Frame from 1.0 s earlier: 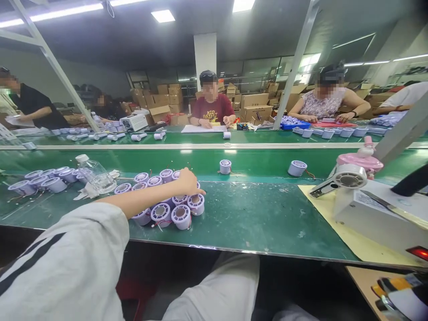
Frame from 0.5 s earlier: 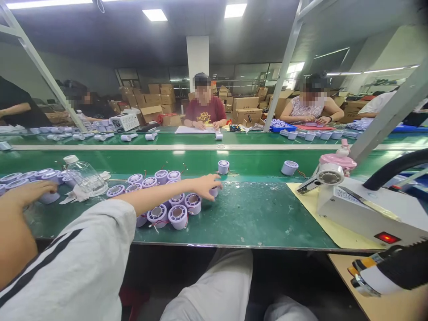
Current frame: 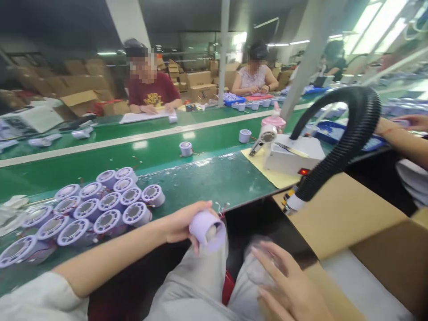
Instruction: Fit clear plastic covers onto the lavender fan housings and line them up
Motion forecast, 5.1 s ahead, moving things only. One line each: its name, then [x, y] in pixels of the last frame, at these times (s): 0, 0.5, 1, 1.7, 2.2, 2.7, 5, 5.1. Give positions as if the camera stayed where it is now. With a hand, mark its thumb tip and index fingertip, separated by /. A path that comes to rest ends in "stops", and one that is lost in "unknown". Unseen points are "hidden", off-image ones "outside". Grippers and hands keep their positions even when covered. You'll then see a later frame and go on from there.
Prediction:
lavender fan housing: [207, 232] [245, 255] [250, 266] [251, 275] [253, 278] [254, 281] [179, 149] [179, 149]
clear plastic cover: hidden [262, 265] [261, 271] [263, 281] [264, 284] [266, 289] hidden hidden
left hand: [212, 204]/[218, 220] [257, 280]/[254, 246] [250, 291]/[258, 251] [249, 307]/[261, 255] [249, 313]/[262, 258] [245, 313]/[263, 262] [156, 197]/[154, 186] [156, 203]/[154, 189]

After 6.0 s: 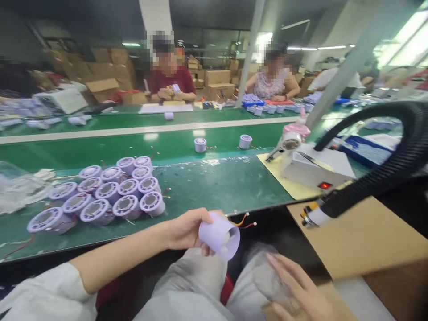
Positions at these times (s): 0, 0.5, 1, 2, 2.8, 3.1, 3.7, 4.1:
lavender fan housing: [219, 236] [251, 265] [260, 271] [263, 287] [261, 289] [260, 289] [264, 285] [288, 241]
clear plastic cover: [271, 278] [272, 282] [275, 279] [279, 295] [278, 297] [276, 298] [281, 293] [306, 253]
left hand: [218, 222]/[227, 224] [264, 287]/[264, 260] [261, 297]/[268, 257] outside/[277, 267] [256, 318]/[275, 268] [261, 318]/[271, 268] [261, 313]/[273, 262] [291, 252]/[298, 227]
right hand: [270, 292]/[263, 258] [272, 278]/[272, 295] [271, 297]/[270, 274] [284, 297]/[278, 277] [286, 268]/[268, 297] [280, 268]/[260, 314] [277, 317]/[276, 270] [303, 267]/[308, 244]

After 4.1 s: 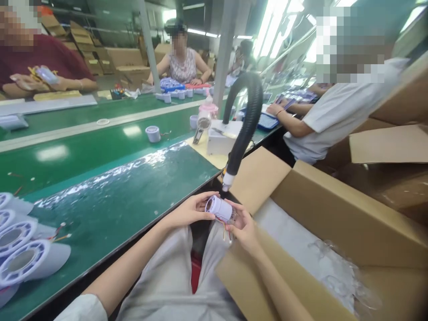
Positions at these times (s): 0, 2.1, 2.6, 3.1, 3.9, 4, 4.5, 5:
lavender fan housing: [219, 209] [166, 128] stops
lavender fan housing: hidden hidden outside [177, 258] [200, 245] [199, 245] [204, 253] [206, 256]
clear plastic cover: hidden hidden hidden hidden [210, 245] [210, 245] [213, 254] [215, 257]
left hand: [216, 219]/[220, 195] [37, 157]/[20, 162] [8, 181]/[9, 186] [183, 233]/[189, 244] [202, 268]/[205, 229] [200, 262]/[202, 226] [201, 285]/[208, 232] [201, 289]/[210, 235]

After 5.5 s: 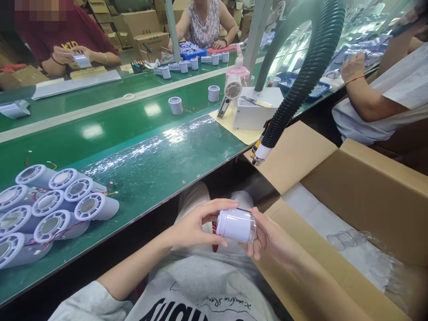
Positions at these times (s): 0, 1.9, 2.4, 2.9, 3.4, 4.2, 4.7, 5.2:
lavender fan housing: [235, 225] hidden [122, 123] stops
lavender fan housing: [67, 179] hidden hidden [191, 207] [222, 214] [229, 222] [230, 226] [231, 227]
clear plastic cover: hidden hidden hidden [230, 209] [237, 218] [239, 225] [241, 228] [242, 230]

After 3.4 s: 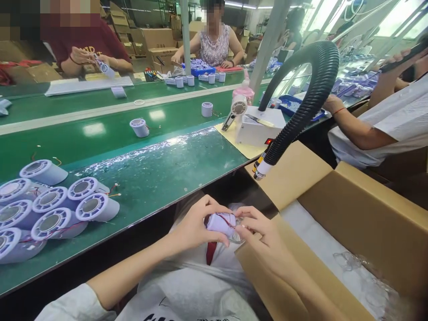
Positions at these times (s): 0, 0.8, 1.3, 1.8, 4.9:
lavender fan housing: [221, 225] [228, 234] [229, 237] [229, 239] [162, 121]
clear plastic cover: [237, 230] [240, 237] [241, 240] [242, 242] hidden
lavender fan housing: [87, 189] [87, 189] [87, 189] [87, 189] [152, 195]
left hand: [232, 248]/[230, 216] [228, 261]/[234, 215] [227, 266]/[237, 219] [225, 265]/[236, 221] [145, 171]/[158, 182]
right hand: [236, 227]/[239, 243] [241, 251]/[236, 222] [246, 245]/[239, 226] [248, 223]/[239, 238] unknown

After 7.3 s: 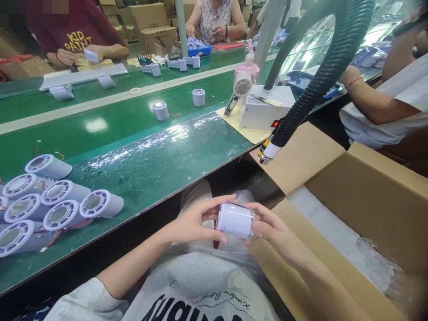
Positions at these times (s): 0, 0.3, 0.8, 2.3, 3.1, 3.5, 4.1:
lavender fan housing: [235, 220] [251, 188] [256, 175] [250, 229] [245, 225] [249, 230] [245, 233]
clear plastic cover: [245, 223] [258, 196] [260, 182] [261, 232] [255, 228] [258, 233] [254, 238]
left hand: [230, 243]/[237, 197] [249, 189]/[251, 172] [259, 171]/[258, 162] [236, 252]/[256, 211] [243, 240]/[246, 205] [242, 252]/[251, 208] [248, 234]/[249, 219]
right hand: [249, 217]/[241, 210] [267, 191]/[254, 189] [265, 176]/[254, 178] [268, 222]/[256, 222] [255, 249]/[256, 218] [255, 250]/[252, 222] [252, 253]/[249, 223]

